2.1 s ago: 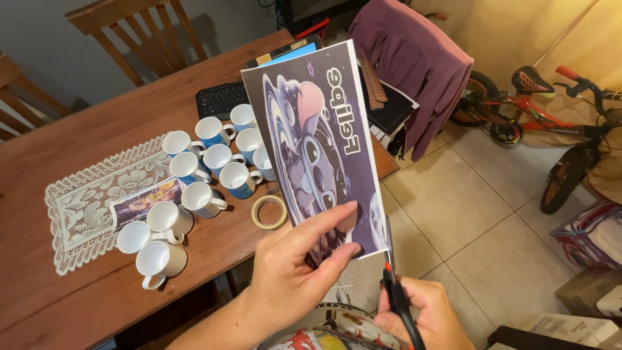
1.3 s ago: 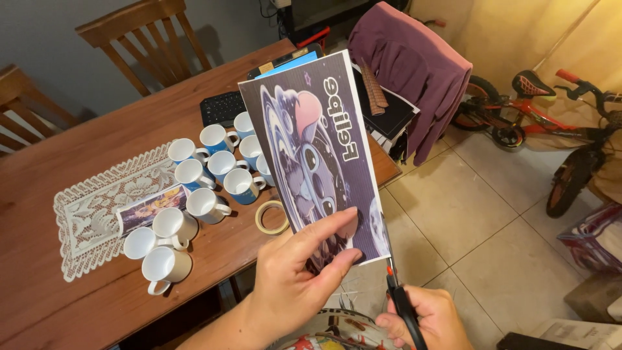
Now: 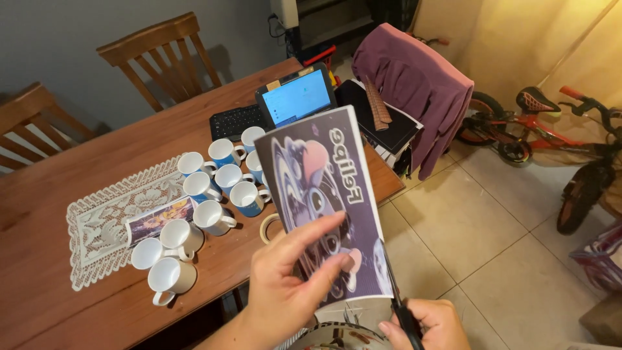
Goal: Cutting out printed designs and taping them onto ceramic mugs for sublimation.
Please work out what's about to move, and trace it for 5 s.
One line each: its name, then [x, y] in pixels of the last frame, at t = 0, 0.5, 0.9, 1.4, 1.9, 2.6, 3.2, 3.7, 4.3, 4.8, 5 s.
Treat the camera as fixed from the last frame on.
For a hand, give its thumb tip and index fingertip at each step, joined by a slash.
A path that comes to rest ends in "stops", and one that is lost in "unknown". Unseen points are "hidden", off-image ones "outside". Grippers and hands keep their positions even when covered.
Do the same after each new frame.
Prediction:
purple 'Felipe' printed transfer sheet: [326, 199] [332, 211] [331, 211] [344, 225] [343, 215] [351, 251] [354, 253] [358, 252] [366, 265] [372, 269] [377, 272]
black and orange scissors: [398, 303] [405, 311] [406, 314] [414, 324] [409, 312] [420, 320] [422, 319] [427, 320] [434, 321] [436, 322] [441, 327]
left hand: [344, 257]/[338, 219] [352, 265]/[344, 228] [351, 265]/[343, 228] [365, 278]/[357, 238] [357, 270]/[349, 225] [356, 270]/[353, 228] [359, 270]/[354, 225] [363, 270]/[355, 224] [374, 281]/[366, 234] [377, 285]/[371, 239] [381, 289]/[377, 245]
right hand: [381, 324]/[400, 337] [382, 321]/[402, 337] [382, 319]/[395, 337] [381, 314]/[396, 339] [383, 318]/[401, 341] [387, 326]/[395, 331] [401, 334]/[406, 335] [381, 313]/[401, 331] [378, 314]/[386, 319] [377, 315]/[375, 310] [380, 319]/[377, 305]

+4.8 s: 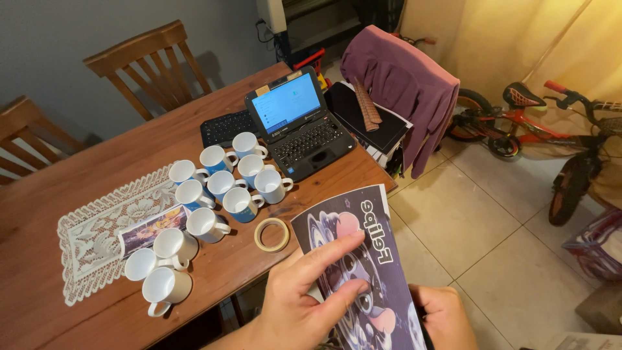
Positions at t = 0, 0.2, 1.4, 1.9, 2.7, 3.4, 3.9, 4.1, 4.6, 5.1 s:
purple 'Felipe' printed transfer sheet: [360, 267] [365, 270] [375, 281] [351, 270] [247, 271] [291, 247] [312, 245] [337, 248] [365, 258] [383, 231]
black and orange scissors: [421, 316] [425, 321] [427, 317] [421, 252] [357, 202] [343, 187] stops
white ceramic mug: [175, 245] [175, 245] [175, 245] [175, 245] [175, 245] [175, 245] [175, 245] [168, 242] [169, 241] [290, 234]
left hand: [365, 283]/[358, 237] [369, 287]/[364, 244] [379, 300]/[378, 257] [352, 283]/[346, 243] [242, 268]/[236, 251] [279, 237]/[277, 230] [222, 235]/[224, 220] [198, 243]/[185, 236] [187, 242]/[184, 248] [272, 227]/[278, 227]
right hand: [369, 313]/[368, 309] [373, 317]/[370, 304] [375, 325]/[372, 303] [404, 263]/[412, 293] [370, 209]/[369, 199] [316, 248]/[293, 275] [323, 262]/[325, 263] [342, 265]/[337, 265] [368, 275]/[356, 266] [388, 244]/[392, 214]

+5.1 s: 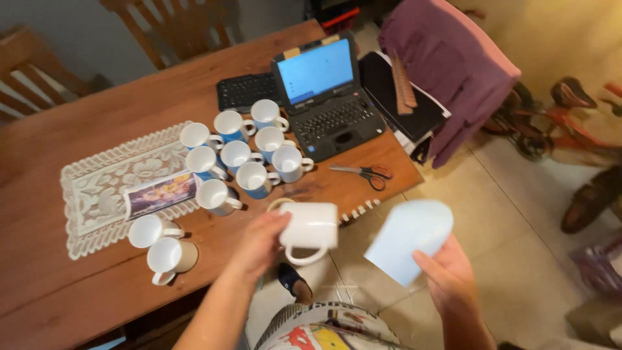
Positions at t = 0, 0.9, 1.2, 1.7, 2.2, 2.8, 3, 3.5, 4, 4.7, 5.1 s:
purple 'Felipe' printed transfer sheet: [410, 238] [373, 262] [378, 260] [382, 259] [381, 257] [380, 260] [379, 260] [377, 257] [382, 255] [370, 253] [296, 233]
white ceramic mug: [309, 227] [373, 272] [378, 271] [381, 270] [381, 267] [379, 269] [378, 270] [377, 267] [382, 265] [368, 263] [297, 238]
left hand: [290, 217]/[296, 216] [359, 276]/[373, 260] [364, 286]/[375, 257] [364, 283]/[381, 260] [363, 277]/[378, 258] [362, 281]/[375, 265] [361, 280]/[372, 270] [359, 278]/[373, 264] [364, 276]/[376, 262] [356, 277]/[365, 265] [289, 245]/[290, 237]
right hand: [416, 255]/[422, 220] [379, 281]/[401, 232] [384, 286]/[411, 232] [387, 287]/[417, 231] [386, 284]/[416, 229] [387, 285]/[415, 230] [386, 285]/[413, 230] [384, 285]/[412, 228] [388, 282]/[416, 227] [375, 279]/[403, 225] [402, 217]/[400, 211]

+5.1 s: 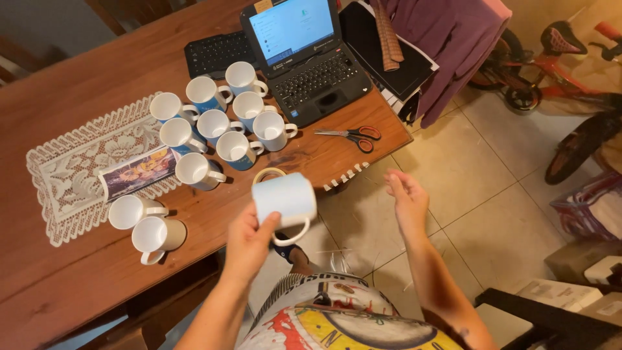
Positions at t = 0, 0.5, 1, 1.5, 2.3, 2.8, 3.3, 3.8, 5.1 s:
purple 'Felipe' printed transfer sheet: [284, 199] [260, 211] [270, 192] [306, 182] [323, 192] [335, 190] [349, 192] [358, 209] [332, 249]
white ceramic mug: [285, 204] [262, 215] [271, 196] [306, 189] [322, 197] [332, 195] [351, 204] [351, 208] [341, 218]
small piece of masking tape: [365, 165] [365, 166] [359, 153] [313, 203] hidden hidden hidden hidden hidden
left hand: [277, 212]/[278, 204] [252, 223]/[255, 210] [262, 204]/[265, 187] [301, 200]/[307, 189] [319, 210]/[322, 191] [329, 215]/[333, 208] [333, 228]/[340, 231] [339, 235]/[347, 229] [331, 248]/[342, 235]
right hand: [392, 176]/[390, 170] [366, 166]/[367, 163] [364, 154]/[365, 154] [321, 205]/[323, 207] [330, 201]/[361, 157] [342, 195]/[375, 153] [361, 234]/[367, 171] [365, 246]/[368, 183] [348, 248]/[359, 248]

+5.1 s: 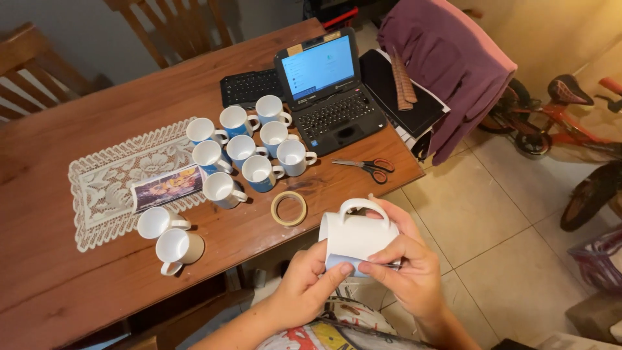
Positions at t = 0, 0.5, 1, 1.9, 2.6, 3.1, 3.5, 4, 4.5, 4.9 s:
purple 'Felipe' printed transfer sheet: [348, 265] [346, 264] [352, 269] [289, 257] [304, 244] [317, 252] [322, 256] [333, 253] [274, 238] [243, 220]
white ceramic mug: [358, 236] [358, 240] [352, 246] [283, 244] [293, 231] [301, 231] [311, 232] [320, 235] [259, 233] [235, 215]
small piece of masking tape: hidden hidden [370, 198] [372, 200] [348, 196] [313, 237] hidden hidden hidden hidden
left hand: [347, 264]/[357, 253] [348, 267]/[349, 272] [338, 269]/[341, 275] [273, 249]/[281, 252] [286, 235]/[284, 250] [305, 238]/[299, 256] [303, 243]/[304, 257] [314, 247]/[311, 266] [275, 240]/[268, 249] [244, 231]/[246, 228]
right hand: [363, 265]/[374, 265] [362, 264]/[378, 272] [351, 273]/[362, 221] [370, 195]/[373, 204] [350, 201]/[351, 201] [317, 241]/[332, 240] [314, 247]/[340, 219] [322, 254]/[353, 232] [337, 261]/[343, 259] [406, 306]/[412, 313]

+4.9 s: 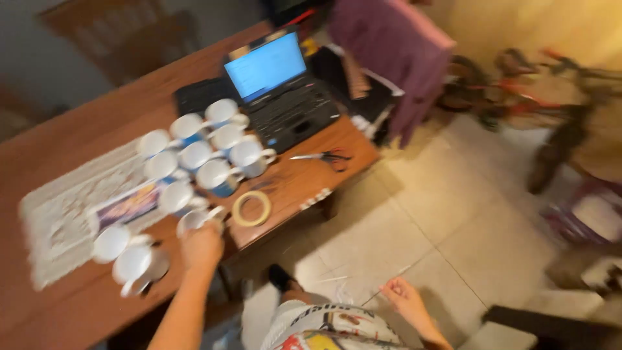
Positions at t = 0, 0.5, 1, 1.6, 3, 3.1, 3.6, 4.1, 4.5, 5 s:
right hand: [380, 286]/[387, 292] [407, 282]/[414, 285] [512, 300]/[514, 307] outside outside outside outside outside outside outside

